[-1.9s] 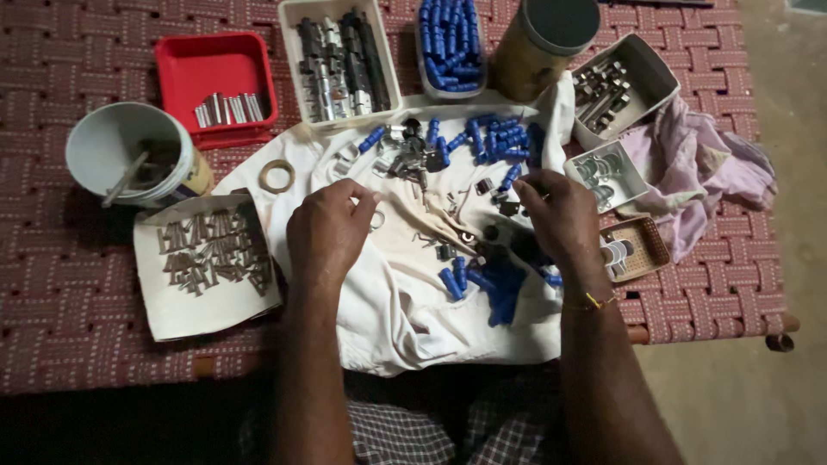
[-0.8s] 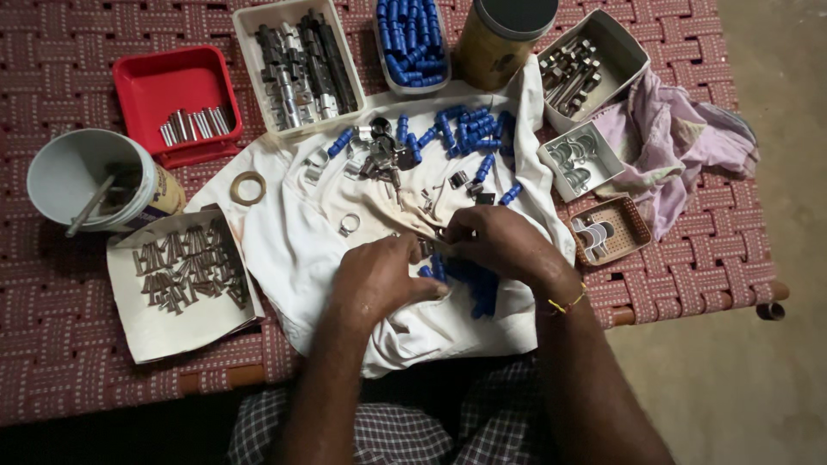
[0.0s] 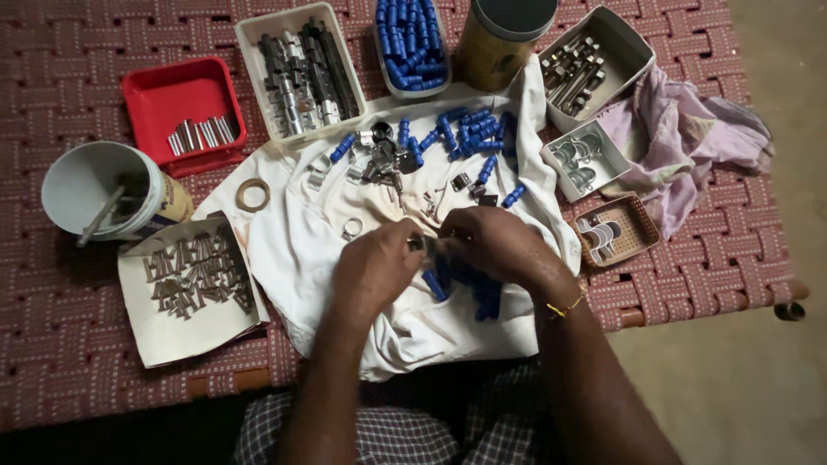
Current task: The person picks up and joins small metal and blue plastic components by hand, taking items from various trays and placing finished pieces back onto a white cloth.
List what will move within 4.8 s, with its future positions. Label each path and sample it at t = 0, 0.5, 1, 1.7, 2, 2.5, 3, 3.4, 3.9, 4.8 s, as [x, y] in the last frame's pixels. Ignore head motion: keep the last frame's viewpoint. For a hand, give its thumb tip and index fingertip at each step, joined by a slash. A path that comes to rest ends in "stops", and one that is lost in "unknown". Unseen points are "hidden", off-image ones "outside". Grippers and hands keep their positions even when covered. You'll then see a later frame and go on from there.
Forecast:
dark metal clip: [417, 243] [395, 207] [361, 174] [317, 29] [319, 32] hidden hidden hidden hidden hidden
left hand: [421, 256]/[414, 237] [395, 219]/[384, 204] [360, 184]/[349, 173] [313, 37]/[307, 18] [318, 47]/[313, 17] [341, 93]/[331, 83] [380, 225]/[367, 218] [373, 219]/[360, 208] [379, 223]/[373, 199] [394, 230]/[383, 209]
right hand: [445, 247]/[447, 237] [404, 240]/[412, 233] [394, 244]/[402, 236] [398, 240]/[405, 228] [398, 235]/[405, 225] [406, 220]/[412, 215] [424, 199]/[429, 201] [429, 219]/[436, 216] [414, 235]/[408, 212] [410, 214]/[417, 206]

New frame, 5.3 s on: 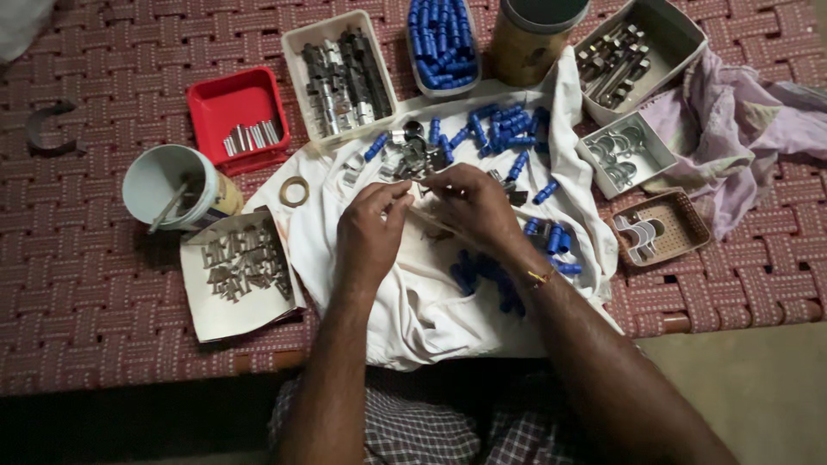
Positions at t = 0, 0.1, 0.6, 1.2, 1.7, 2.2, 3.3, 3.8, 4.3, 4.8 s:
small metal screw: [419, 186] [413, 193] [408, 199] [254, 264] [266, 275] hidden hidden hidden hidden hidden
blue ribbed plastic cylinder: [469, 267] [469, 267] [469, 267] [469, 267] [469, 267] [469, 267] [469, 267] [469, 267] [469, 267] [477, 244]
left hand: [410, 197]/[407, 183] [409, 197]/[406, 183] [405, 208]/[402, 194] [251, 263]/[251, 251] [268, 288]/[262, 271] [265, 237]/[254, 243] [329, 186]/[318, 191] [329, 184]/[319, 186] [337, 189]/[327, 190] [364, 192]/[355, 191]
right hand: [436, 199]/[429, 185] [425, 200]/[419, 191] [419, 208]/[418, 198] [412, 211]/[409, 201] [415, 209]/[410, 201] [428, 193]/[428, 187] [517, 129]/[528, 127] [519, 166]/[526, 162] [487, 268]/[467, 233] [483, 279]/[464, 231]

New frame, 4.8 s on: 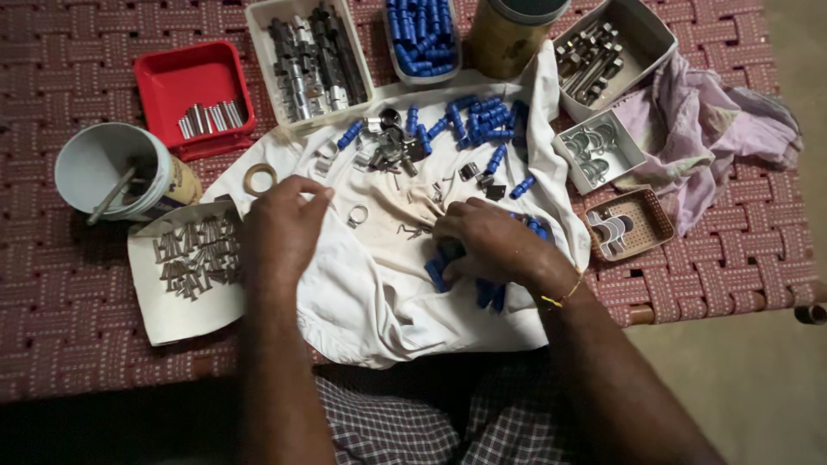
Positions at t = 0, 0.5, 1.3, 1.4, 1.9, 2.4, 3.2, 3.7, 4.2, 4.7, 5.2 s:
blue ribbed plastic cylinder: [448, 249] [419, 204] [433, 62] [433, 40] [429, 12] hidden hidden hidden hidden hidden hidden
left hand: [328, 193]/[317, 191] [381, 204]/[374, 205] [393, 187]/[385, 189] [390, 186]/[380, 187] [382, 182]/[374, 179] [381, 178]/[375, 177] [385, 181]/[378, 183] [409, 188]/[399, 188] [488, 217]/[472, 214] [473, 209]/[459, 209] [452, 209]/[442, 207]
right hand: [452, 284]/[431, 235] [429, 225]/[409, 189] [433, 77]/[439, 45] [432, 42]/[440, 25] outside [461, 135]/[468, 133] [489, 146]/[492, 146] [507, 152]/[509, 160] [534, 182]/[539, 172] [516, 186]/[526, 176] [510, 195]/[515, 183]

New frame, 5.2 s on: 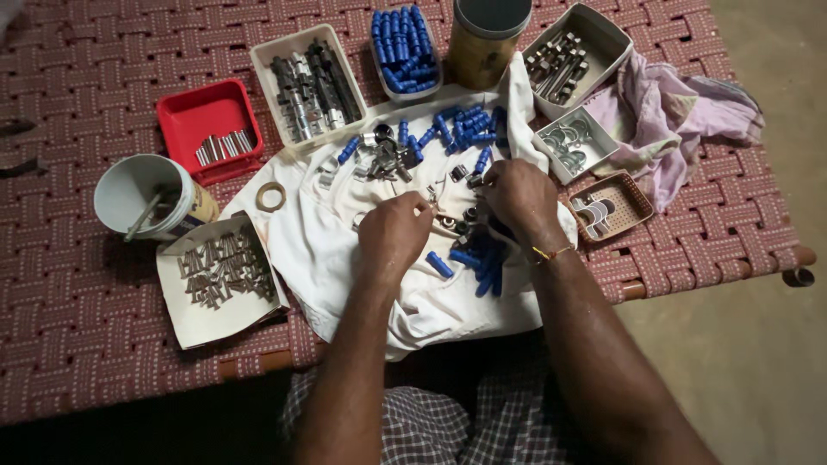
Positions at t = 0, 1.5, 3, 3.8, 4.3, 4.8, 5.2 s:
dark metal clip: [478, 182] [413, 194] [364, 180] [303, 66] hidden hidden hidden
left hand: [433, 209]/[424, 208] [410, 192]/[413, 184] [373, 192]/[366, 174] [323, 76]/[318, 59] [316, 59]/[305, 37] [388, 177]/[379, 168] [374, 202]/[360, 196]
right hand: [485, 193]/[489, 183] [425, 198]/[423, 182] [419, 185]/[414, 173] [411, 186]/[408, 184] [412, 189]/[409, 187] [411, 186]/[411, 186] [436, 175]/[434, 169]

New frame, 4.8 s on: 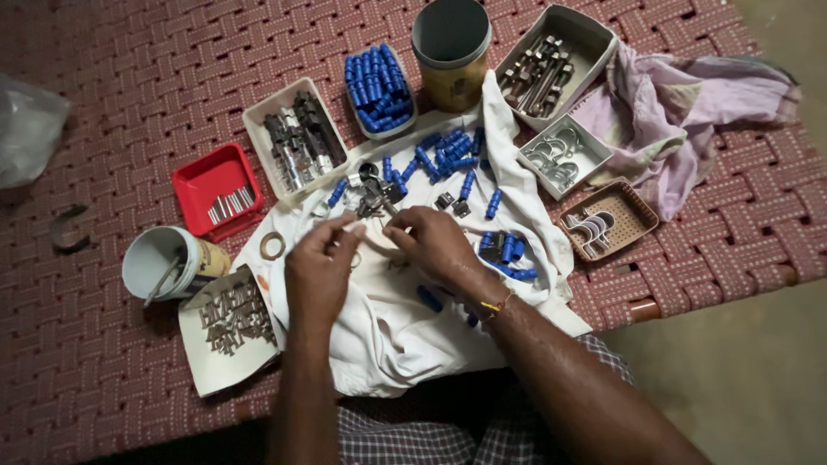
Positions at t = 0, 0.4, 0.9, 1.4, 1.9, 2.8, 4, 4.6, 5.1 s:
small metal screw: hidden hidden hidden hidden [391, 246] [390, 245] [248, 344] hidden hidden
left hand: [359, 232]/[354, 222] [353, 255]/[344, 248] [358, 245]/[342, 223] [381, 245]/[381, 231] [394, 249]/[383, 248] [391, 250]/[384, 250] [254, 353]/[245, 356] [273, 298]/[263, 318] [364, 264]/[357, 267]
right hand: [389, 234]/[392, 232] [413, 219]/[413, 212] [449, 215]/[442, 201] [441, 228]/[436, 215] [426, 243]/[427, 233] [424, 239]/[428, 232] [418, 242]/[425, 233] [421, 242]/[428, 235] [423, 237]/[434, 232]

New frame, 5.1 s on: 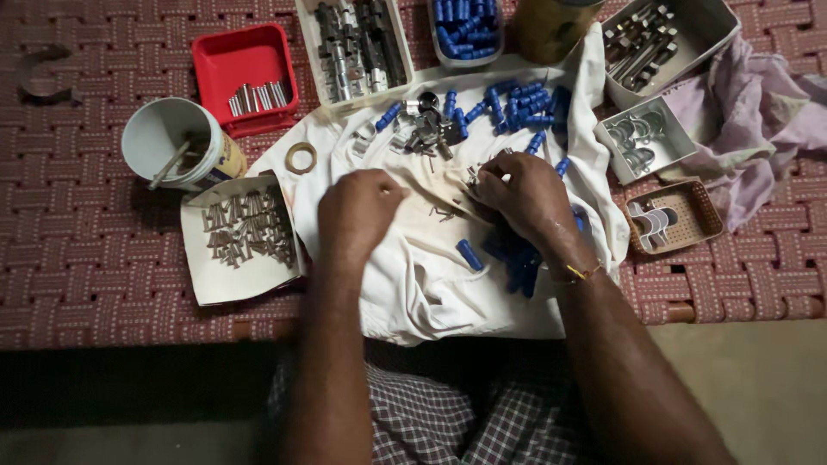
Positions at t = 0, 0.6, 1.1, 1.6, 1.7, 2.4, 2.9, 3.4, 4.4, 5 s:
blue ribbed plastic cylinder: [469, 254] [469, 254] [481, 248] [482, 245] [481, 246] [471, 160] [473, 149] [492, 129] [482, 8] hidden
left hand: [408, 193]/[396, 195] [484, 259]/[471, 219] [482, 269]/[482, 233] [483, 266]/[481, 240] [480, 265]/[482, 237] [480, 185]/[470, 125] [476, 182]/[453, 123] [472, 190]/[459, 160] [464, 177]/[447, 169] [453, 164]/[435, 146]
right hand: [481, 179]/[490, 177] [484, 185]/[488, 180] [480, 184]/[487, 178] [481, 187]/[487, 181] [480, 186]/[485, 181] [485, 166]/[475, 162] [492, 166]/[484, 154] [503, 143]/[507, 132] [482, 5]/outside [558, 136]/[563, 132]

